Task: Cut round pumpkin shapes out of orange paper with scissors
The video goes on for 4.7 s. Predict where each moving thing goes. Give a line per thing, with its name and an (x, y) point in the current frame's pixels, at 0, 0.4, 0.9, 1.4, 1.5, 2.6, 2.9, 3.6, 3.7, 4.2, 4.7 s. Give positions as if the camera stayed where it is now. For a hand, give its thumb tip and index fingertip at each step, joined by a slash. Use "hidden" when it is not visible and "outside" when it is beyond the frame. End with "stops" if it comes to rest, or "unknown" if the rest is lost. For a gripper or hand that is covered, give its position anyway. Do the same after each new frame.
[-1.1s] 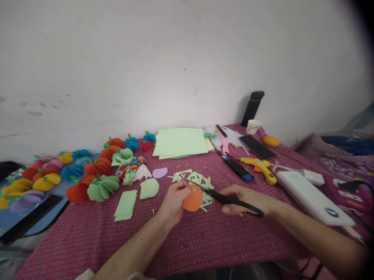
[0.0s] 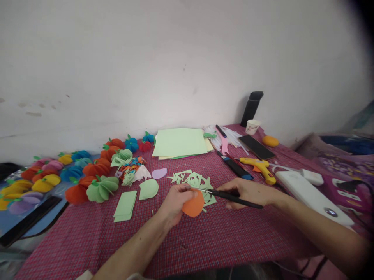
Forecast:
black-handled scissors: (223, 195) (222, 181) (202, 182) (218, 181) stops
rounded orange paper template: (193, 203) (191, 197) (181, 182) (185, 180) (187, 177) (191, 182) (191, 181) (191, 178) stops
rounded green paper cutout: hidden hidden hidden hidden hidden (190, 174) (191, 175) (188, 174) (188, 174) (182, 173) (187, 172)
left hand: (197, 194)/(194, 193) (193, 187)/(190, 190) (180, 174)/(182, 174) (184, 177)/(183, 171) (185, 178)/(181, 169) (187, 185)/(192, 175) (191, 188)/(195, 179) (188, 186)/(193, 174) (189, 186)/(193, 173) (184, 184)/(186, 169) (185, 183)/(189, 176)
right hand: (230, 208)/(219, 203) (220, 191)/(216, 185) (205, 181)/(204, 181) (189, 178)/(190, 178) (191, 177)/(191, 177) (193, 175)/(192, 174) stops

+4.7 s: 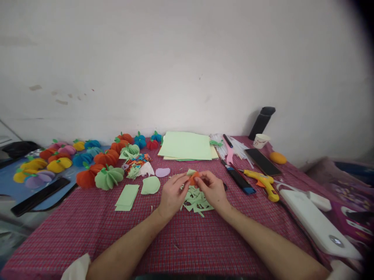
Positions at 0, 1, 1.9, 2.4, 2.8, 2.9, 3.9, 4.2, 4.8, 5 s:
rounded orange paper template: (194, 179) (197, 174) (191, 184) (190, 185) (191, 187) (190, 188) (191, 187) (190, 189) (188, 192) (185, 205)
rounded green paper cutout: (191, 173) (165, 168) (152, 185) stops
left hand: (187, 184)/(192, 178) (164, 169)/(160, 162) (150, 183)/(148, 176) (153, 175)/(152, 171) (168, 178)/(167, 171) (167, 177)/(167, 172) (150, 169)/(152, 164) (127, 190)/(124, 189) (129, 197)/(123, 196) (129, 196)/(122, 197)
right hand: (197, 179)/(196, 179) (201, 172)/(199, 174) (195, 181)/(194, 184) (195, 182)/(194, 185) (194, 183)/(192, 186) (194, 184)/(192, 187) (194, 183)/(193, 187) (194, 185)/(191, 188) (191, 187)/(191, 191) (187, 197)/(187, 202)

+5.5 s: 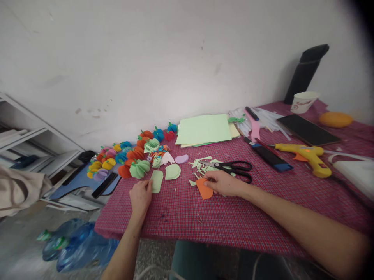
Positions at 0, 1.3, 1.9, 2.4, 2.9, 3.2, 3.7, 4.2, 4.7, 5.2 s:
rounded orange paper template: (205, 187) (210, 168) (210, 171) (210, 171) (210, 172) (209, 172) (208, 172) (207, 179) (202, 168) (202, 179)
green paper rectangle: (156, 180) (206, 174) (207, 177) (208, 178) (208, 179) (208, 177) (208, 161) (204, 167) (198, 159) (199, 170)
left hand: (152, 182)/(151, 183) (205, 173)/(208, 181) (205, 171)/(205, 182) (205, 171)/(206, 182) (206, 172)/(207, 181) (204, 171)/(205, 181) (206, 171)/(210, 171) (208, 176)/(209, 178) (199, 166)/(202, 170) (202, 172)/(205, 179)
right hand: (206, 184)/(205, 187) (212, 162)/(211, 166) (211, 165)/(211, 167) (211, 166)/(211, 168) (211, 167)/(211, 169) (210, 166)/(212, 161) (210, 165)/(212, 155) (207, 171)/(207, 160) (206, 170)/(207, 176) (207, 179)/(212, 185)

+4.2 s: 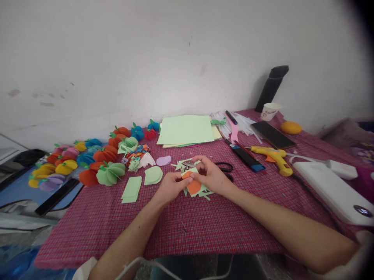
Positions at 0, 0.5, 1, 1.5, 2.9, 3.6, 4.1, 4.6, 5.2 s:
rounded orange paper template: (192, 184) (187, 172) (187, 183) (183, 172) (186, 174) (182, 176) (183, 177) (182, 176) (188, 165)
green paper rectangle: (192, 173) (187, 163) (188, 175) (186, 164) (186, 166) (183, 167) (182, 168) (182, 167) (187, 158)
left hand: (193, 180)/(194, 182) (184, 170)/(187, 173) (187, 176)/(190, 183) (181, 168)/(188, 169) (185, 171)/(189, 169) (184, 171)/(186, 173) (184, 172)/(186, 174) (184, 171)/(186, 172) (177, 165)/(183, 167)
right hand: (192, 175)/(192, 162) (191, 173)/(192, 180) (192, 183)/(197, 189) (194, 172)/(189, 162) (194, 171)/(194, 159) (193, 175)/(192, 169) (193, 174)/(186, 167) (192, 176)/(189, 164) (196, 164)/(196, 163)

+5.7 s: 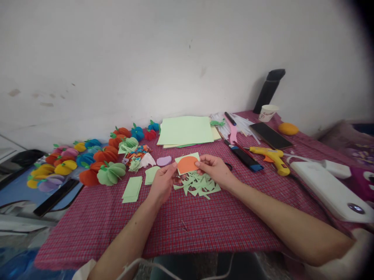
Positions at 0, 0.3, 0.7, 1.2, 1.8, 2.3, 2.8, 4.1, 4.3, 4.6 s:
rounded orange paper template: (188, 165) (187, 166) (187, 170) (186, 181) (181, 175) (183, 176) (182, 177) (188, 166) stops
green paper rectangle: (188, 158) (187, 159) (187, 163) (187, 172) (182, 166) (183, 167) (182, 167) (188, 160) stops
left hand: (177, 164)/(183, 167) (178, 165)/(184, 168) (179, 167)/(185, 168) (188, 174)/(190, 176) (182, 168)/(185, 170) (183, 170)/(185, 171) (182, 168)/(185, 172) (175, 164)/(176, 159) (177, 166)/(177, 161) (178, 168)/(180, 163)
right hand: (196, 164)/(196, 164) (196, 164)/(196, 165) (195, 167)/(196, 170) (192, 174)/(193, 178) (193, 173)/(191, 177) (193, 172)/(194, 178) (193, 172)/(193, 176) (197, 164)/(201, 169) stops

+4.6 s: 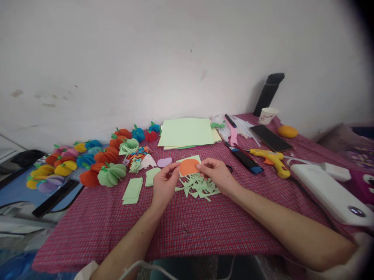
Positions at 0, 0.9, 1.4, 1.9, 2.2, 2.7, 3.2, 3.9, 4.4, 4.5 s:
black-handled scissors: (229, 169) (229, 169) (229, 169) (212, 172) (210, 172) (212, 166) (195, 169) (187, 181) stops
rounded orange paper template: (189, 167) (187, 175) (186, 185) (180, 176) (176, 174) (172, 172) (165, 170) (170, 173) stops
green paper rectangle: (189, 160) (188, 166) (187, 174) (179, 167) (174, 165) (171, 163) (163, 162) (167, 164) stops
left hand: (179, 169)/(181, 164) (183, 170)/(182, 163) (190, 176)/(190, 182) (180, 169)/(183, 170) (175, 166)/(178, 167) (173, 164)/(174, 165) (163, 161)/(165, 160) (170, 164)/(172, 164) stops
right hand: (197, 165)/(200, 170) (195, 171)/(199, 175) (192, 178)/(197, 182) (217, 168)/(213, 165) (221, 174)/(216, 165) (218, 174)/(212, 160) (207, 189)/(195, 172) (198, 191)/(190, 185) stops

